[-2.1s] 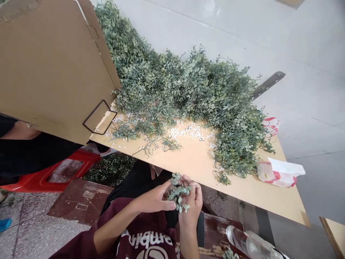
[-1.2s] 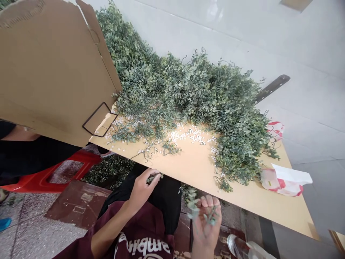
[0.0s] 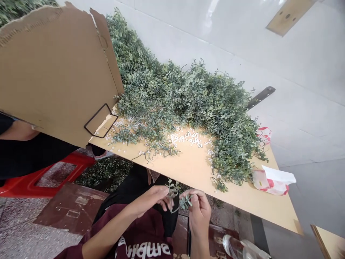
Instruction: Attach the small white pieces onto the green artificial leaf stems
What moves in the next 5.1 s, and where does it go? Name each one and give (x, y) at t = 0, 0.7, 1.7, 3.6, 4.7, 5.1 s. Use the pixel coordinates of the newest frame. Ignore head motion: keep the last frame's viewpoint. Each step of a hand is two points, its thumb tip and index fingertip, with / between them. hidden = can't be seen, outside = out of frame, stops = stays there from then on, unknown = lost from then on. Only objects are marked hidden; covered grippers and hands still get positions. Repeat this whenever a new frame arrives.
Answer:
green artificial leaf sprig: (179, 196) (157, 180) (155, 185) (175, 167) (174, 171) (173, 171)
small white piece: hidden hidden hidden (192, 154) (176, 159) (176, 159)
left hand: (169, 186)/(173, 200) (149, 182)/(151, 172) (156, 188)/(158, 186) (174, 156)/(177, 158) (176, 157)/(174, 166) (176, 157)/(174, 166)
right hand: (194, 194)/(190, 195) (178, 175)/(176, 174) (155, 185)/(155, 185) (192, 150)/(191, 151) (178, 158)/(177, 162) (178, 159)/(176, 162)

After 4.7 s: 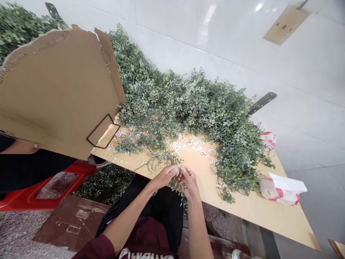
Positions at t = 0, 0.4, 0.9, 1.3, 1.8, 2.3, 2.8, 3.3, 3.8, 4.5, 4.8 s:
green artificial leaf sprig: (178, 183) (177, 183) (177, 183) (177, 183) (179, 171) (183, 172) (185, 175) stops
small white piece: hidden hidden hidden hidden hidden (198, 154) (189, 172) (189, 174) stops
left hand: (179, 168)/(178, 176) (180, 168)/(178, 177) (180, 169)/(177, 177) (179, 169)/(175, 176) (183, 174)/(179, 173) (184, 174)/(184, 167) (185, 172)/(185, 171) (187, 176)/(185, 180) stops
right hand: (182, 168)/(181, 172) (182, 169)/(180, 171) (181, 169)/(179, 171) (180, 169)/(180, 171) (194, 153)/(195, 151) (195, 152)/(197, 155) (193, 172)/(191, 172) (191, 175)/(190, 176) (191, 174)/(190, 176) stops

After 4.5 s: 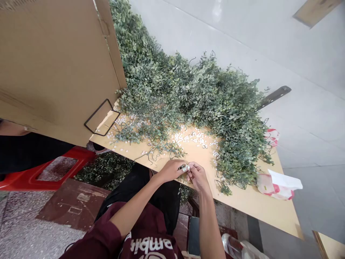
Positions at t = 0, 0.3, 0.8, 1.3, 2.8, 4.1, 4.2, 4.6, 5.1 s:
left hand: (189, 168)/(185, 172) (189, 168)/(185, 172) (188, 167)/(186, 170) (188, 167)/(186, 171) (186, 163)/(186, 163) (184, 170)/(189, 173) (184, 170)/(188, 173) (185, 171)/(186, 173) (187, 173)/(185, 172)
right hand: (190, 165)/(189, 168) (189, 166)/(189, 169) (190, 165)/(188, 168) (191, 166)/(189, 166) (195, 163)/(194, 157) (192, 172)/(192, 169) (193, 171)/(192, 171) stops

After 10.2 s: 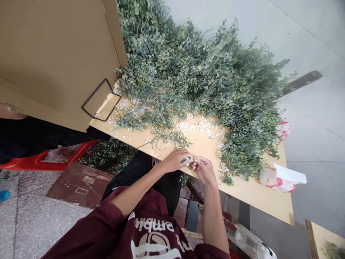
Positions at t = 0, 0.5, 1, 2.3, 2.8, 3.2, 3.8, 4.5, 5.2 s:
green artificial leaf sprig: (187, 161) (187, 160) (188, 161) (185, 160) (185, 158) (186, 158) (185, 160) (185, 160) (144, 167)
left hand: (192, 161)/(190, 162) (192, 160)/(191, 162) (192, 161)/(189, 163) (193, 158)/(189, 162) (193, 157)/(191, 159) (192, 157)/(191, 158) (191, 158)/(190, 160) (190, 158)/(190, 159) (147, 167)/(147, 161)

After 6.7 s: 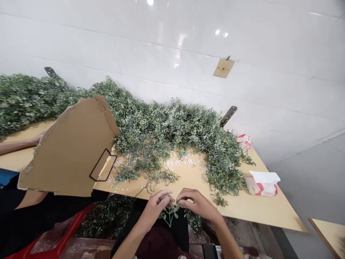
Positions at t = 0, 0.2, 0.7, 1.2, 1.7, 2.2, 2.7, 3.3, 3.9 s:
green artificial leaf sprig: (170, 211) (166, 205) (161, 197) (167, 198) (172, 217) (165, 190) (167, 185) (169, 186) (171, 188)
left hand: (169, 198)/(171, 193) (162, 190)/(163, 192) (157, 186)/(156, 189) (168, 204)/(162, 195) (170, 213)/(171, 211) (162, 187)/(167, 185) (162, 185)/(167, 179) (164, 186)/(168, 178) (165, 187)/(170, 181)
right hand: (179, 202)/(176, 203) (183, 197)/(181, 197) (189, 169)/(190, 165) (192, 173)/(192, 174) (193, 193)/(192, 186) (193, 194)/(194, 186) (189, 185)/(191, 177) (188, 186)/(187, 176) (192, 192)/(190, 180)

